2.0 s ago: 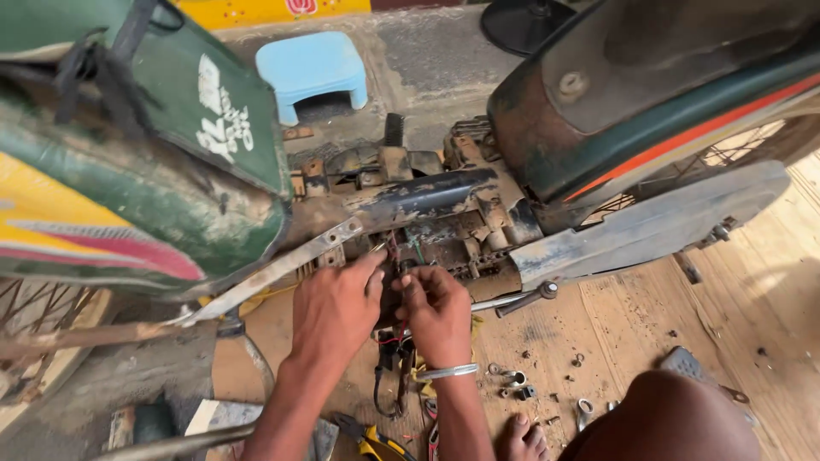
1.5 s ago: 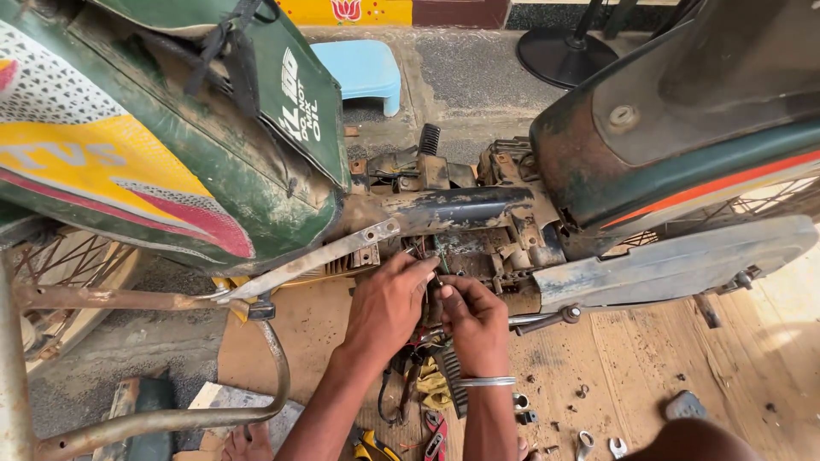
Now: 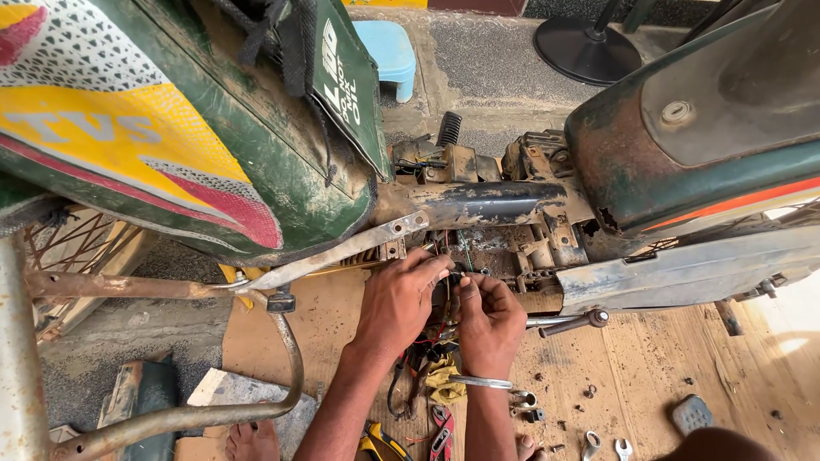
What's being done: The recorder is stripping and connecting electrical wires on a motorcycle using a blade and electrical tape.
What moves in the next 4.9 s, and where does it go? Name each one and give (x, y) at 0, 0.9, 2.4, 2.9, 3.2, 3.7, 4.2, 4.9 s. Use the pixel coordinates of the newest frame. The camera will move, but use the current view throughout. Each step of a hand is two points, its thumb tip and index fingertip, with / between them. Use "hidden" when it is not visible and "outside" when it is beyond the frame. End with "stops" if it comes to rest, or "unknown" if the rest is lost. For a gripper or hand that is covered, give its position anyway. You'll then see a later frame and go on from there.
bundle of thin electrical wires: (452, 289) (444, 290) stops
right hand: (468, 279)/(463, 283) (456, 285)/(457, 279) (449, 288)/(451, 286) (451, 289)/(448, 288) (455, 285)/(453, 284) (444, 292)/(447, 286) (450, 290)/(448, 287) (456, 290)/(452, 291)

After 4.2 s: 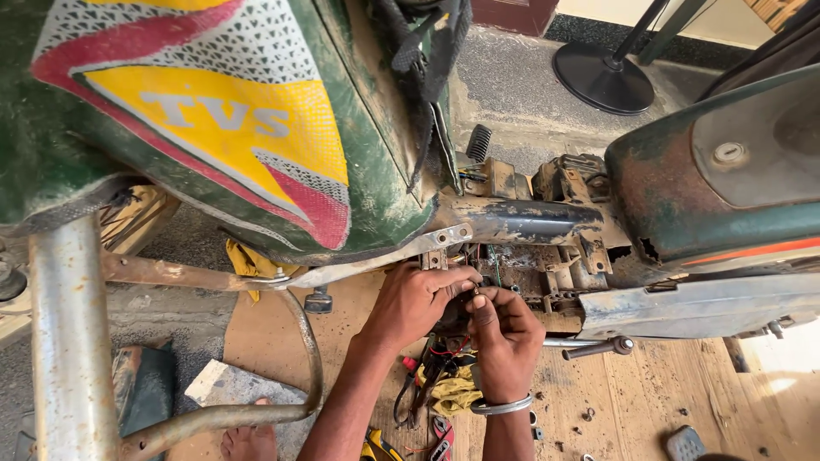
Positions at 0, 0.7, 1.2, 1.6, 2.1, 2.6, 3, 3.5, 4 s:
right hand: (480, 298)/(477, 295) (485, 298)/(480, 300) (485, 298)/(483, 300) (486, 294)/(476, 302) (481, 300)/(473, 301) (482, 301)/(472, 304) (483, 301)/(471, 303) (477, 306)/(462, 310) (483, 301)/(474, 304)

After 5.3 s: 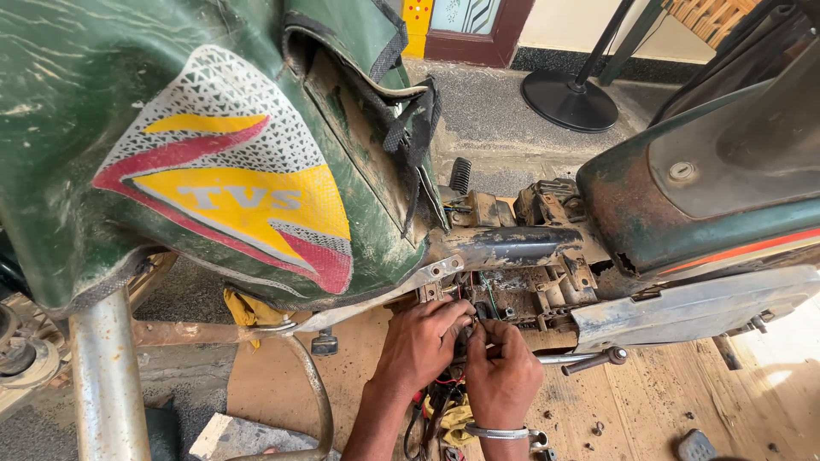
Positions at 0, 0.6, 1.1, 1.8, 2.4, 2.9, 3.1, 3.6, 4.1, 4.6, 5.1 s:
bundle of thin electrical wires: (468, 333) (463, 334) (463, 335) (462, 330) (465, 329) (477, 343) (479, 343) (478, 350) (487, 363) (473, 356) (471, 354)
left hand: (462, 322)/(466, 305) (457, 320)/(465, 307) (458, 320)/(464, 307) (457, 319)/(464, 307) (453, 329)/(467, 309) (465, 320)/(467, 302) (478, 324)/(474, 343) (477, 328)/(478, 339) (471, 336)/(464, 340) (470, 333)/(464, 339) (473, 333)/(467, 334)
right hand: (478, 329)/(486, 327) (476, 334)/(484, 329) (474, 330)/(476, 329) (474, 328)/(472, 328) (476, 324)/(473, 324) (492, 338)/(485, 340) (490, 341)/(483, 344) (489, 341)/(479, 349) (521, 348)/(515, 352) (483, 351)/(478, 347) (483, 348)/(477, 358)

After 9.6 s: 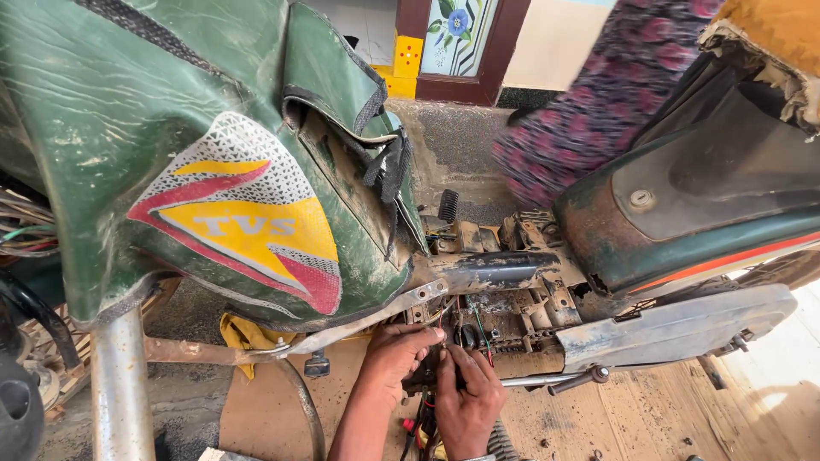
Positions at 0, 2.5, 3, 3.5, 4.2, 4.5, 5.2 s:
bundle of thin electrical wires: (441, 351) hidden (470, 383) (480, 353) (476, 351) (468, 343) (455, 330)
right hand: (448, 354)/(450, 346) (427, 335)/(427, 333) (473, 342)/(467, 339) (486, 332)/(473, 324) (492, 327)/(487, 326) (491, 329)/(474, 326) (460, 322)/(456, 308)

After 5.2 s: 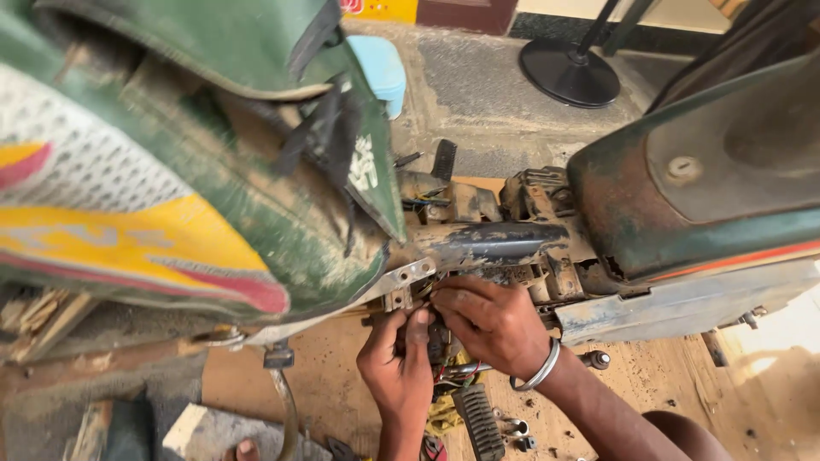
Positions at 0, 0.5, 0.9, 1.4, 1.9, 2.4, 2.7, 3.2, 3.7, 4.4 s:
bundle of thin electrical wires: (438, 320) (441, 323) (437, 319) (440, 320) (442, 322) (445, 326) (447, 329) (457, 331) (448, 332) (434, 325)
left hand: (418, 314)/(414, 307) (427, 315)/(419, 305) (422, 310)/(418, 303) (428, 312)/(432, 308) (434, 316)/(436, 314) (436, 320)/(437, 316) (436, 324)/(433, 315) (440, 330)/(441, 323) (439, 337)/(441, 328) (428, 331)/(431, 324)
right hand: (444, 311)/(439, 296) (449, 314)/(441, 302) (445, 314)/(439, 302) (451, 317)/(443, 305) (454, 313)/(442, 303) (466, 311)/(441, 305) (467, 313)/(443, 305) (472, 325)/(464, 314) (466, 321)/(459, 330) (441, 309)/(445, 324)

